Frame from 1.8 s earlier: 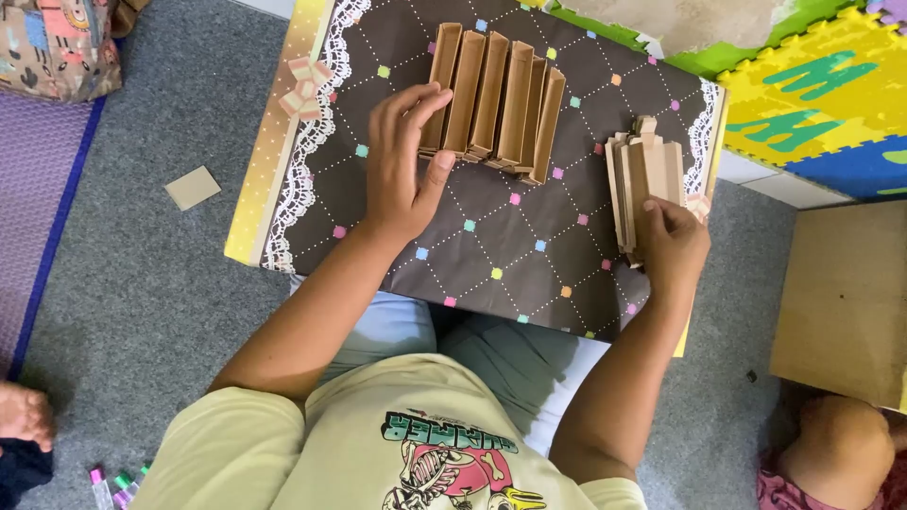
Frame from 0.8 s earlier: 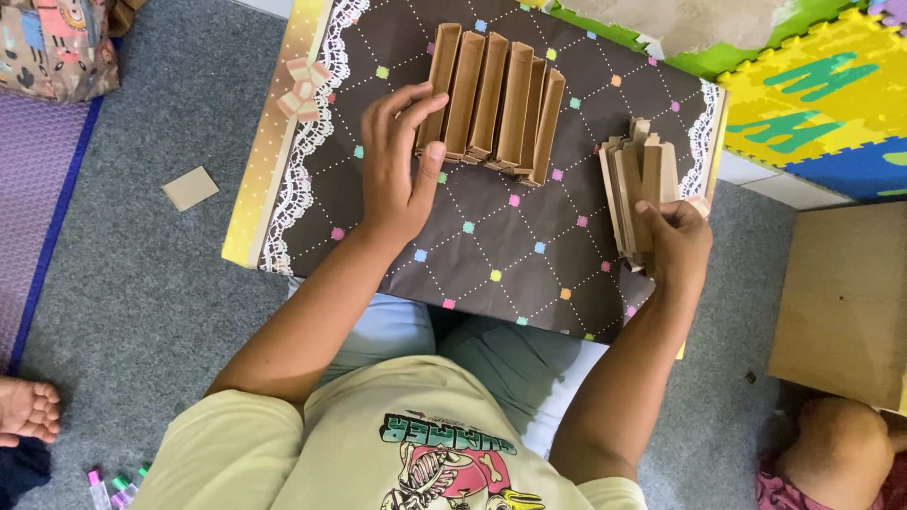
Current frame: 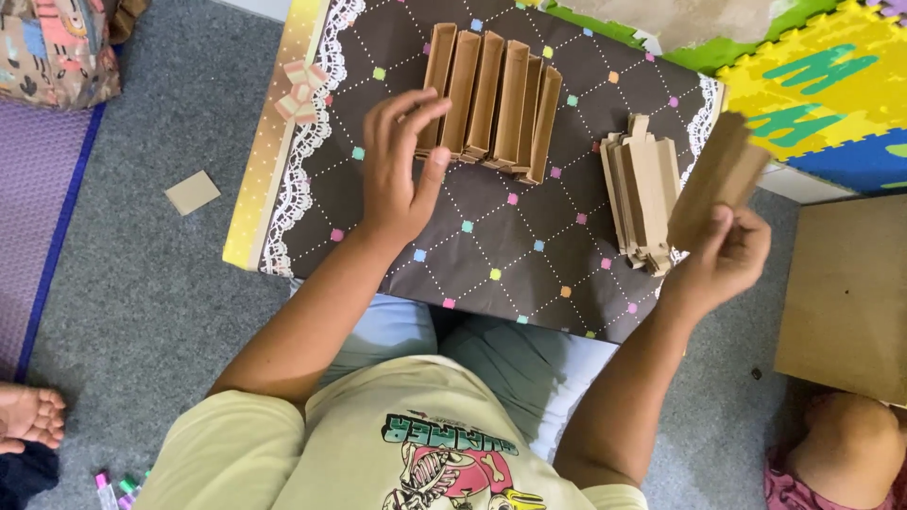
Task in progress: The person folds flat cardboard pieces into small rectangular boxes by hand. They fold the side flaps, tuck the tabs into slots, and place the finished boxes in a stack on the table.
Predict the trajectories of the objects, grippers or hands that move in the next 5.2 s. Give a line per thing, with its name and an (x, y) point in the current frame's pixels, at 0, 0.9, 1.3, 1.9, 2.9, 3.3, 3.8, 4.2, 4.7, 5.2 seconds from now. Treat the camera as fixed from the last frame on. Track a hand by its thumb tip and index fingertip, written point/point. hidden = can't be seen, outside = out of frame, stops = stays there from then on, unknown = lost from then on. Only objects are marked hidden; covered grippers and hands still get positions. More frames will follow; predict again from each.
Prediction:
brown cardboard box blank with tabs: (717, 184) (477, 237) (474, 244) (472, 252) (473, 253) (475, 245) (470, 252) (473, 251) stops
left hand: (440, 148)/(447, 105) (490, 226)/(485, 213) (490, 235)/(490, 222) (483, 250)/(467, 237) (483, 241)/(477, 234) (486, 229)/(479, 222) (494, 226)/(485, 227) (486, 224)/(479, 220) (500, 221)/(497, 210) (504, 224)/(502, 199)
right hand: (722, 208)/(723, 214) (530, 210)/(528, 211) (532, 207)/(526, 199) (534, 220)/(523, 197) (563, 203)/(538, 189) (515, 210)/(572, 172) (505, 219)/(518, 197) (517, 208)/(523, 203) (504, 216)/(513, 202) (511, 215)/(523, 195)

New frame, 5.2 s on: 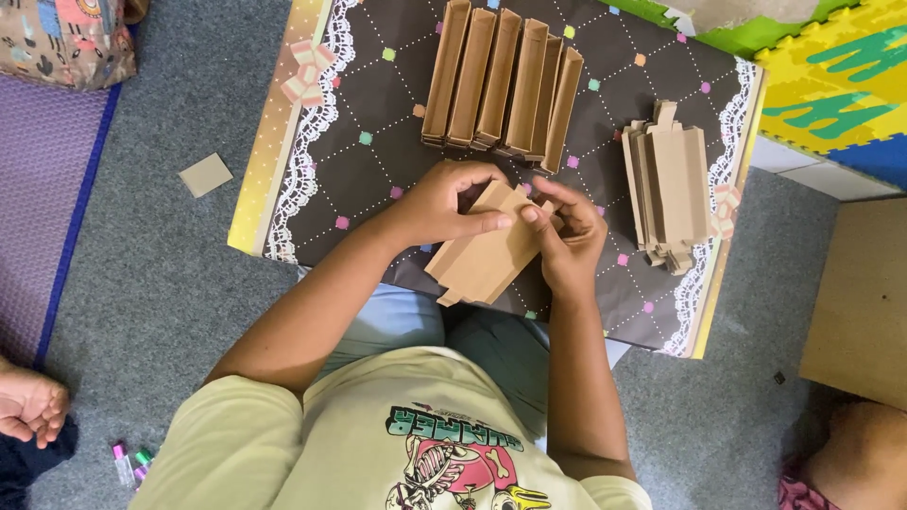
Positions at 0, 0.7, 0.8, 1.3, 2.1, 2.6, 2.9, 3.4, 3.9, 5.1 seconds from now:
brown cardboard box blank with tabs: (486, 244) (484, 257) (484, 256) (477, 243) (549, 195) (557, 178) (550, 182) (540, 184) stops
left hand: (514, 219)/(514, 193) (512, 221)/(514, 204) (510, 220)/(510, 204) (504, 203)/(499, 198) (497, 210)/(482, 200) (505, 188)/(492, 200) (493, 176)/(483, 183) (487, 173)/(480, 176) stops
right hand: (523, 209)/(537, 188) (510, 210)/(514, 205) (509, 208)/(513, 202) (521, 204)/(523, 211) (590, 191)/(656, 176) (616, 195)/(636, 174) (611, 203)/(614, 210) (610, 215)/(597, 200) (615, 209)/(614, 204) (612, 211)/(620, 200)

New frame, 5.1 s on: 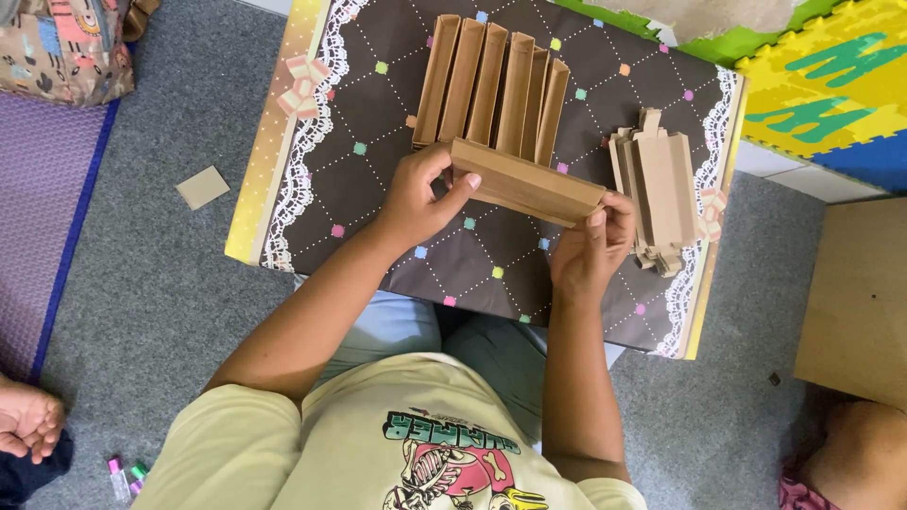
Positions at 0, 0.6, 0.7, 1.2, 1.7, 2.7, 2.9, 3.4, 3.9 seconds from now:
brown cardboard box blank with tabs: (527, 184) (524, 184) (534, 188) (532, 187) (522, 175) (497, 232) (492, 246) stops
left hand: (476, 174)/(466, 178) (476, 176)/(471, 174) (482, 184)/(480, 182) (481, 181)/(479, 180) (472, 163)/(473, 148) (493, 226)/(488, 229) (495, 231)/(468, 238) (494, 239)/(487, 246) (498, 233)/(518, 231)
right hand: (601, 214)/(609, 203) (578, 215)/(562, 208) (586, 215)/(574, 213) (584, 210)/(579, 203) (566, 213)/(591, 181) (513, 234)/(601, 169) (514, 212)/(524, 192) (525, 212)/(534, 196) (561, 197)/(562, 181)

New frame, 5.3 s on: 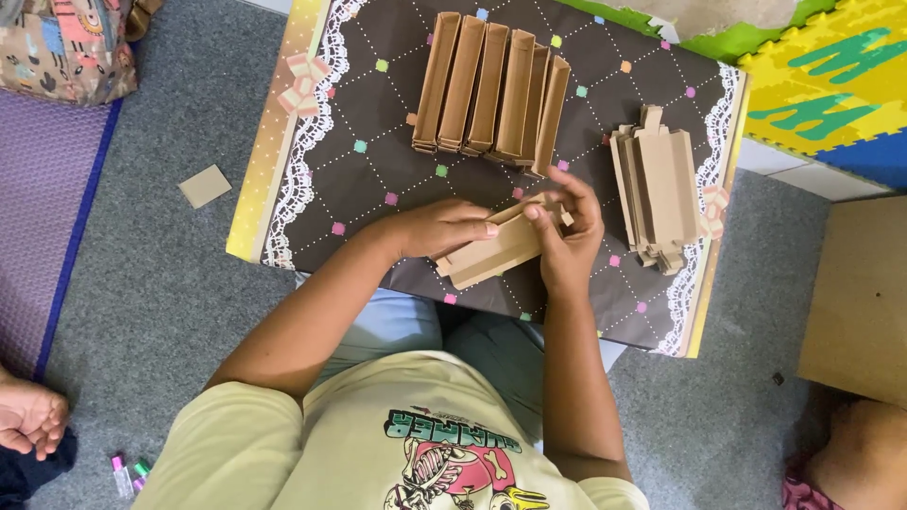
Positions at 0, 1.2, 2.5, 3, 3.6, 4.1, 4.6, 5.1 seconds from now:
brown cardboard box blank with tabs: (500, 242) (526, 190) (532, 211) (525, 212) (531, 201) stops
left hand: (492, 230)/(489, 247) (505, 218)/(485, 234) (509, 254)/(494, 250) (497, 232)/(497, 241) (521, 245)/(501, 254) (489, 246)/(513, 241) (480, 259)/(498, 250) (518, 249)/(503, 252)
right hand: (522, 206)/(551, 168) (530, 221)/(537, 191) (570, 202)/(552, 223) (545, 228)/(530, 183) (526, 212)/(530, 205) (535, 207)/(536, 199) (520, 214)/(529, 197) (524, 208)/(537, 194)

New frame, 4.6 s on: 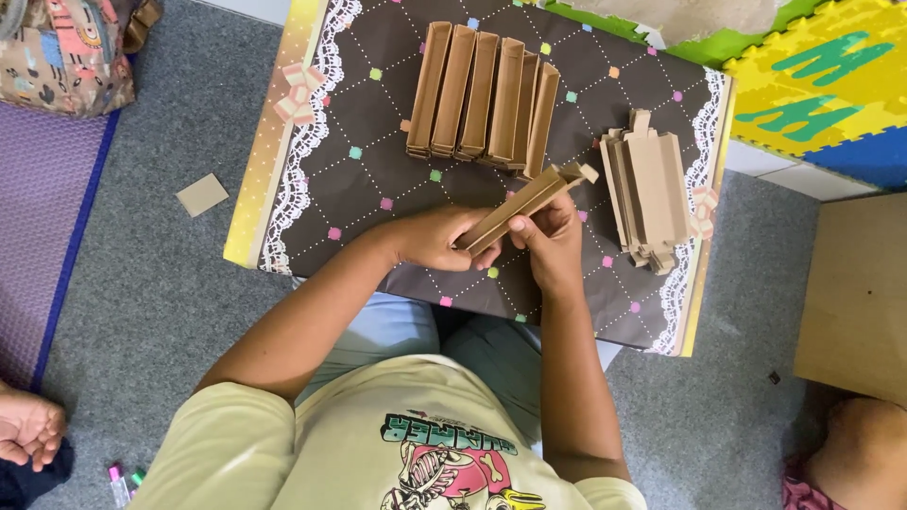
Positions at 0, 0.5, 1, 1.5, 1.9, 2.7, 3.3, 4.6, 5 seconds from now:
brown cardboard box blank with tabs: (519, 208) (521, 202) (519, 207) (523, 209) (523, 211) (525, 205) (520, 222) (483, 250) (479, 207)
left hand: (473, 260)/(491, 252) (510, 250)/(495, 253) (505, 228)/(501, 236) (505, 223)/(504, 240) (498, 206)/(522, 211) (499, 208)/(510, 202) (491, 219)/(505, 212) (488, 193)/(493, 185) (460, 154)/(464, 138)
right hand: (512, 216)/(520, 200) (515, 211)/(529, 197) (509, 206)/(526, 204) (553, 199)/(522, 204) (518, 205)/(540, 182) (543, 204)/(593, 148) (536, 207)/(582, 148) (508, 218)/(508, 195) (499, 228)/(536, 155)

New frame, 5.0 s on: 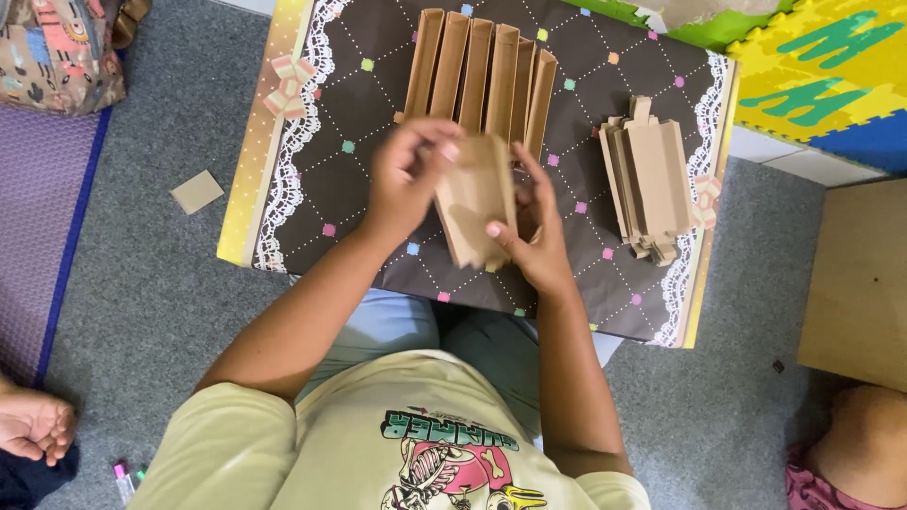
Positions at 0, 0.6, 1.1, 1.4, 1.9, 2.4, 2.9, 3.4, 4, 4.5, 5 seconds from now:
brown cardboard box blank with tabs: (475, 201) (508, 184) (495, 235) (489, 241) (482, 240) (484, 253) (480, 247) (481, 248) (476, 246) (475, 242) (479, 237)
left hand: (454, 147)/(458, 130) (445, 169)/(449, 120) (434, 210)/(470, 182) (433, 218)/(466, 207) (434, 220)/(445, 225) (464, 254)/(465, 230) (522, 308)/(542, 297) (471, 436)/(556, 399) (455, 362)/(464, 362) (468, 279)/(479, 257) (467, 242)/(477, 240)
right hand: (495, 223)/(533, 146) (562, 184)/(572, 178) (546, 231)/(556, 226) (541, 239)/(547, 229) (519, 244)/(521, 237) (521, 244)/(512, 243) (521, 253)/(510, 240) (524, 247)/(507, 244) (488, 260)/(499, 235) (493, 253)/(502, 247) (503, 250)/(510, 248)

